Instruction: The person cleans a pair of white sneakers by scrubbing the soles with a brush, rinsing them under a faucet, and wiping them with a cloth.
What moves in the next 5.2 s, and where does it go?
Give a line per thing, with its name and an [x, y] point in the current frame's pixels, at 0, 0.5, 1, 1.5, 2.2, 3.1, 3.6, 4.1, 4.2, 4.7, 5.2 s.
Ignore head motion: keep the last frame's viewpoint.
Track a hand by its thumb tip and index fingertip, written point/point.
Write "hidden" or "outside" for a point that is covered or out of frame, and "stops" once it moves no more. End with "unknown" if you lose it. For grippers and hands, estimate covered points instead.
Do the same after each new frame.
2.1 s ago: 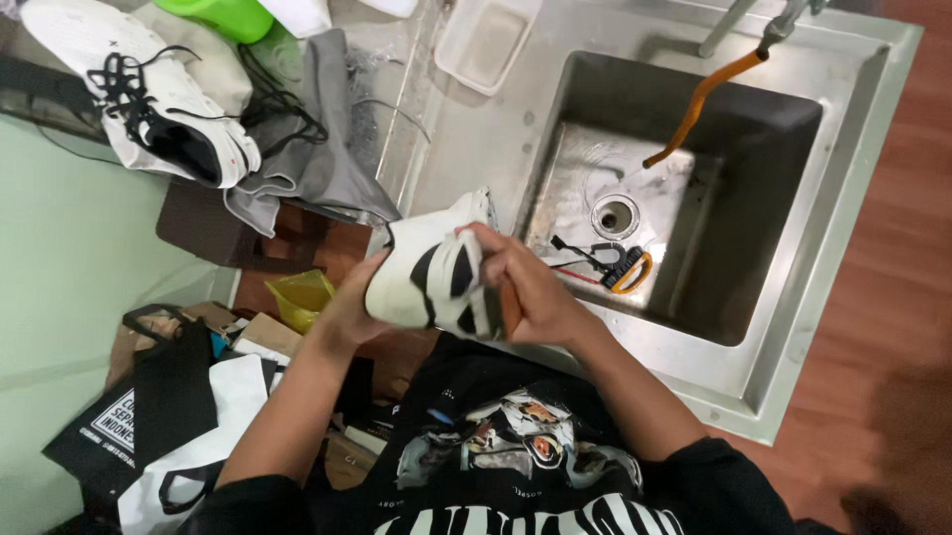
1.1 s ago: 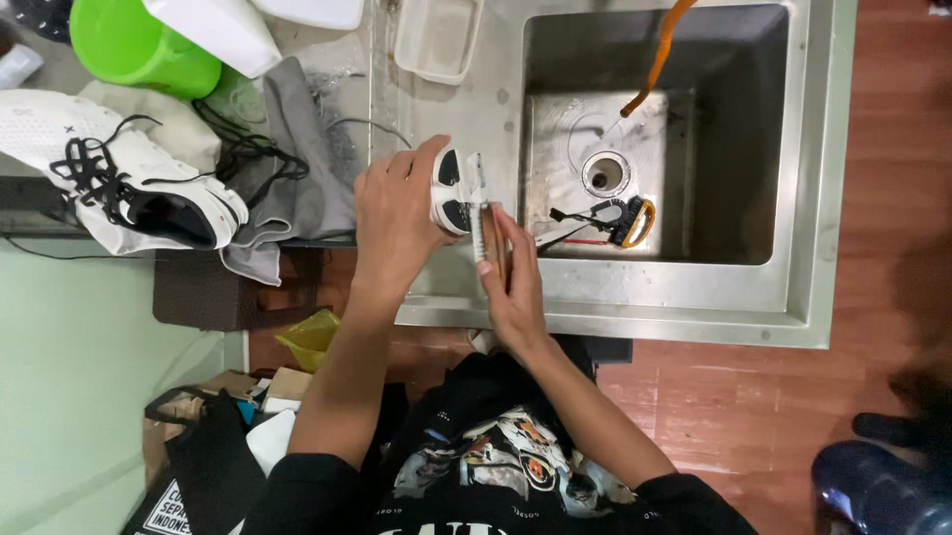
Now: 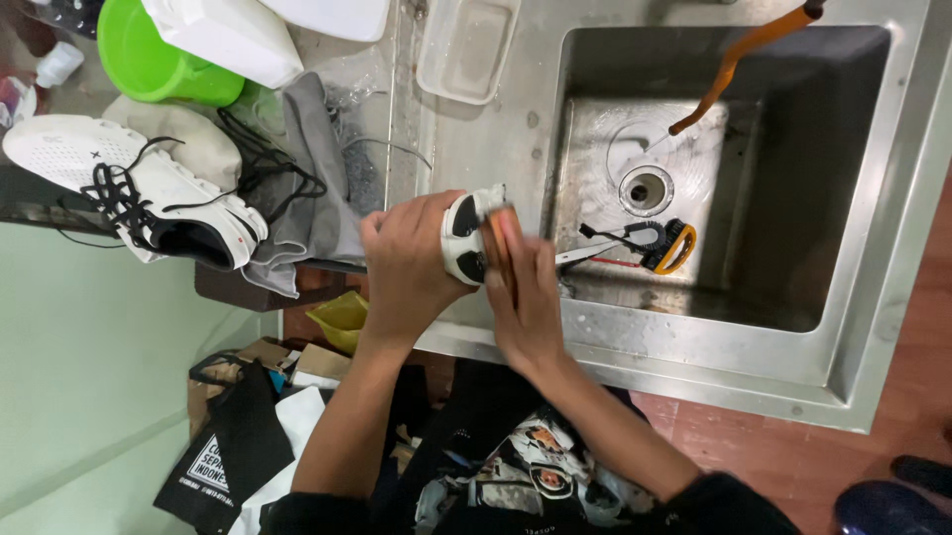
white sneaker without laces: [470, 232] [479, 239] [464, 255] [447, 279] [453, 299] [434, 319] [431, 313] [438, 313] stops
wooden scrub brush: [501, 250] [525, 273] [496, 282] [478, 295] [475, 305] [479, 291] [531, 282] [526, 298] [523, 301] [517, 311] [499, 354]
left hand: [485, 267]/[467, 196] [487, 259]/[474, 204] [484, 277]/[467, 231] [463, 306]/[448, 262] [448, 344]/[450, 304] [430, 359]/[432, 328] [427, 362]/[412, 322] [439, 362]/[416, 318] [439, 360]/[417, 321] [448, 371]/[422, 329] [453, 365]/[422, 325]
right hand: [493, 275]/[509, 220] [522, 313]/[529, 266] [490, 308]/[482, 285] [479, 313]/[468, 290] [487, 325]/[467, 299] [484, 308]/[471, 281] [527, 289]/[525, 260] [521, 309]/[525, 278] [518, 311]/[521, 281] [511, 321]/[512, 292] [491, 368]/[496, 328]

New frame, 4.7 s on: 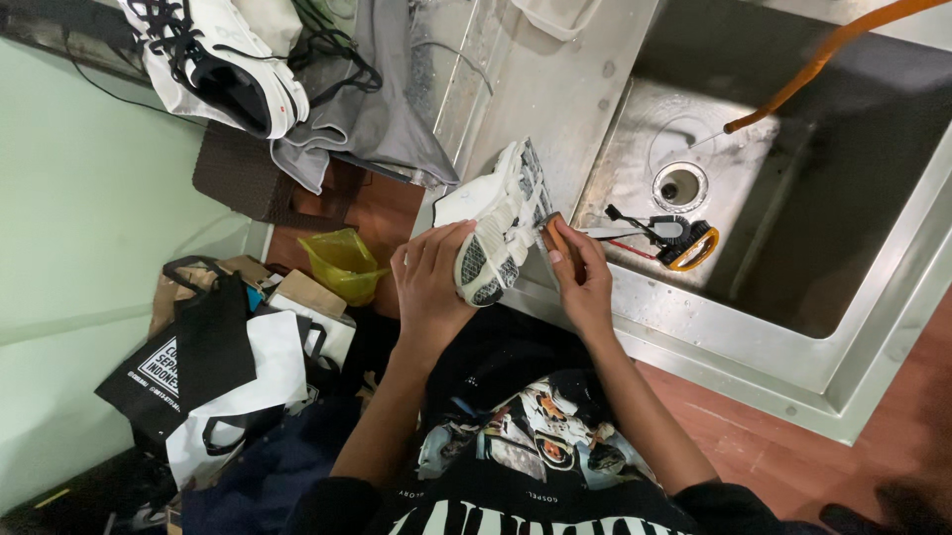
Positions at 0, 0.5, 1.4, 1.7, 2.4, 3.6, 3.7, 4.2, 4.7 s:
white sneaker without laces: [495, 220] [496, 217] [504, 205] [506, 202] [511, 203] [505, 227] [503, 226] [504, 223] [502, 217]
wooden scrub brush: [559, 244] [540, 274] [527, 274] [525, 290] [504, 307] [522, 272] [538, 257] [552, 234] [546, 234]
left hand: [484, 280]/[474, 225] [489, 276]/[473, 222] [502, 267]/[486, 200] [511, 254]/[497, 203] [490, 256]/[483, 214] [502, 294]/[464, 253] [499, 296]/[466, 254] [505, 288]/[478, 249] [498, 286]/[471, 246]
right hand: [550, 253]/[560, 223] [528, 285]/[544, 247] [511, 287]/[523, 251] [508, 300]/[519, 265] [486, 320]/[495, 284] [504, 284]/[518, 254] [526, 258]/[536, 239] [544, 233]/[556, 213] [534, 233]/[548, 218]

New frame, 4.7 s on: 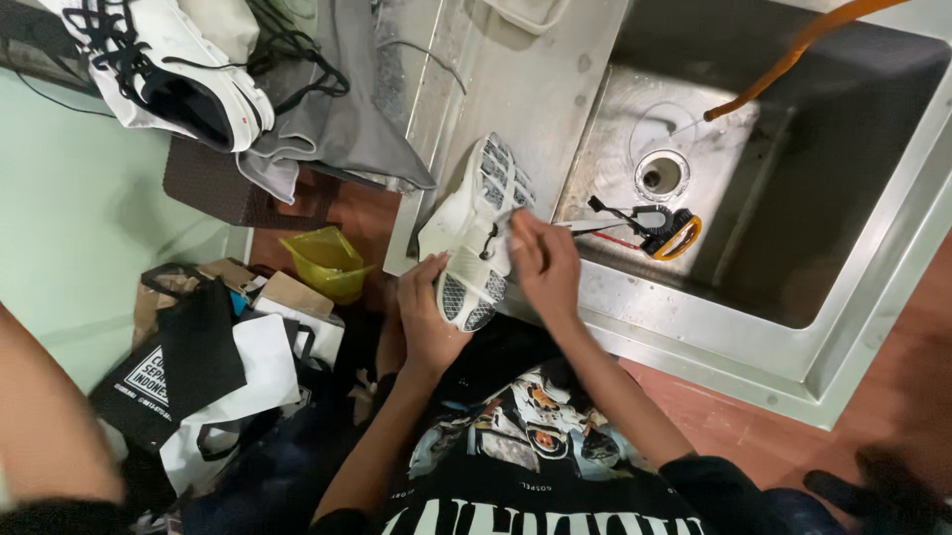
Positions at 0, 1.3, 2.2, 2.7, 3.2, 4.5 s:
white sneaker without laces: [478, 227] [486, 217] [468, 252] [464, 236] [444, 206] [451, 188]
wooden scrub brush: [524, 241] [530, 269] [527, 235] [521, 165] [518, 203] [489, 215]
left hand: [477, 296]/[446, 260] [476, 288]/[444, 237] [464, 322]/[429, 270] [452, 295]/[442, 225] [417, 270]/[411, 184] [402, 258]/[425, 156]
right hand: [512, 241]/[525, 225] [526, 281]/[530, 250] [523, 241]/[532, 221] [519, 168]/[528, 136] [515, 210]/[520, 187] [479, 230]/[494, 191]

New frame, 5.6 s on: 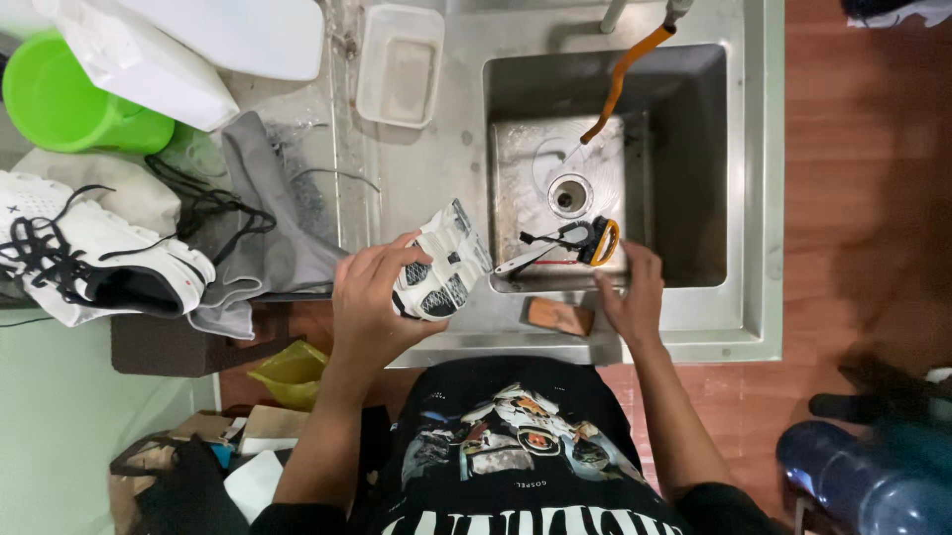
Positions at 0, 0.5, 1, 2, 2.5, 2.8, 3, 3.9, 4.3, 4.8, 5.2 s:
white sneaker without laces: [443, 265] [587, 179] [569, 172] [579, 175] [581, 179] [580, 179] [580, 180] [586, 181] [590, 181] [596, 172] [603, 204]
orange faucet hose: [619, 74] [611, 84] [613, 115] [636, 105] [651, 98] [655, 95] [657, 91] [698, 70] [710, 65] [670, 98] [671, 114]
left hand: [447, 311]/[425, 264] [578, 224]/[571, 179] [563, 208]/[549, 170] [569, 210]/[563, 173] [570, 212]/[566, 176] [569, 214]/[564, 177] [570, 214]/[565, 178] [575, 213]/[571, 177] [580, 211]/[574, 176] [586, 216]/[555, 186] [588, 303]/[525, 281]
right hand: [596, 275]/[621, 243] [597, 113]/[606, 97] [620, 150]/[617, 148] [612, 155]/[609, 153] [619, 161]/[612, 153] [617, 162]/[610, 155] [614, 161]/[609, 154] [621, 149]/[616, 149] [630, 142]/[623, 144] [654, 163]/[646, 174] [665, 202]/[657, 204]

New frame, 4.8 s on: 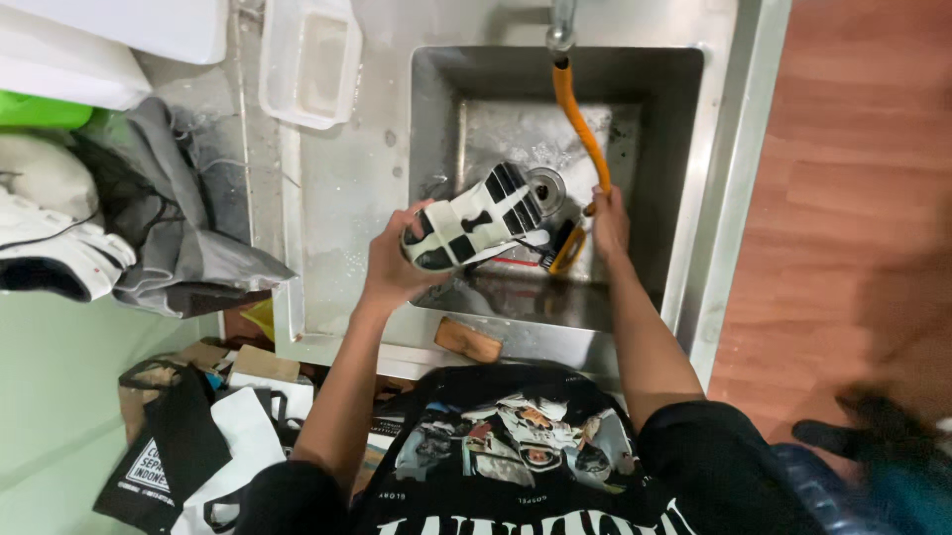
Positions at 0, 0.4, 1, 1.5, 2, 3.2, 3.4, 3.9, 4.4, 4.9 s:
white sneaker without laces: [472, 220] [396, 298] [218, 365] [337, 311] [221, 340] [131, 287] [53, 356] [127, 264] [185, 309] [197, 321]
orange faucet hose: [585, 134] [593, 148] [460, 125] stops
grey cloth: [178, 223] [178, 223] [178, 223] [178, 223] [178, 223] [258, 189] [193, 193] [255, 330] [325, 242] [372, 219]
left hand: [455, 268]/[419, 234] [358, 407]/[294, 375] [208, 479]/[206, 486] [178, 371]/[55, 366] [193, 415]/[192, 357] [160, 409]/[152, 359] [81, 450]/[69, 392] [150, 380]/[168, 339] [170, 394]/[180, 332] [175, 393]/[192, 337]
right hand: [599, 186]/[595, 193] [618, 224]/[607, 226] [518, 262]/[525, 250] [373, 306]/[380, 245] [263, 317]/[263, 262] [144, 295]/[135, 226] [51, 319]/outside [143, 486]/[140, 437] [190, 333]/[210, 294] [262, 304]/[269, 266]

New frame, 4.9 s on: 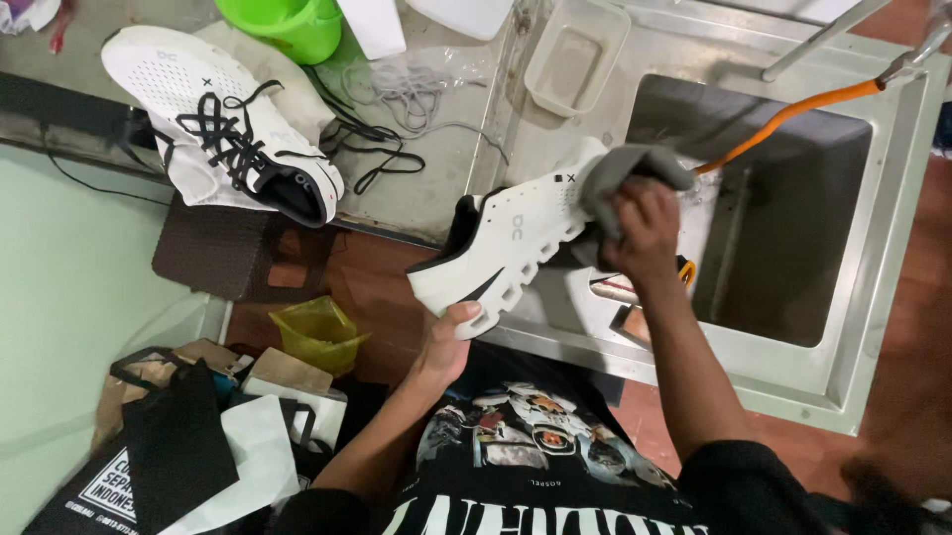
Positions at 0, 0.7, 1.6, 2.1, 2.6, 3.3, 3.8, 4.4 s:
white sneaker without laces: [510, 238] [509, 143] [503, 199] [506, 194] [503, 179] [535, 204] [512, 234] [400, 190]
grey cloth: [625, 190] [518, 283] [585, 290] [536, 266] [526, 269] [531, 263] [665, 188] [582, 284]
left hand: [482, 305]/[472, 260] [441, 226]/[466, 210] [427, 253]/[475, 273] [428, 263]/[482, 254] [426, 246]/[492, 239] [436, 274]/[490, 265] [412, 280]/[474, 288] [319, 268]/[371, 249]
right hand: [606, 224]/[607, 194] [540, 307]/[523, 295] [564, 340]/[556, 308] [551, 345]/[548, 321] [550, 379]/[516, 335] [530, 278]/[531, 266] [616, 215]/[619, 189] [603, 297]/[635, 268]

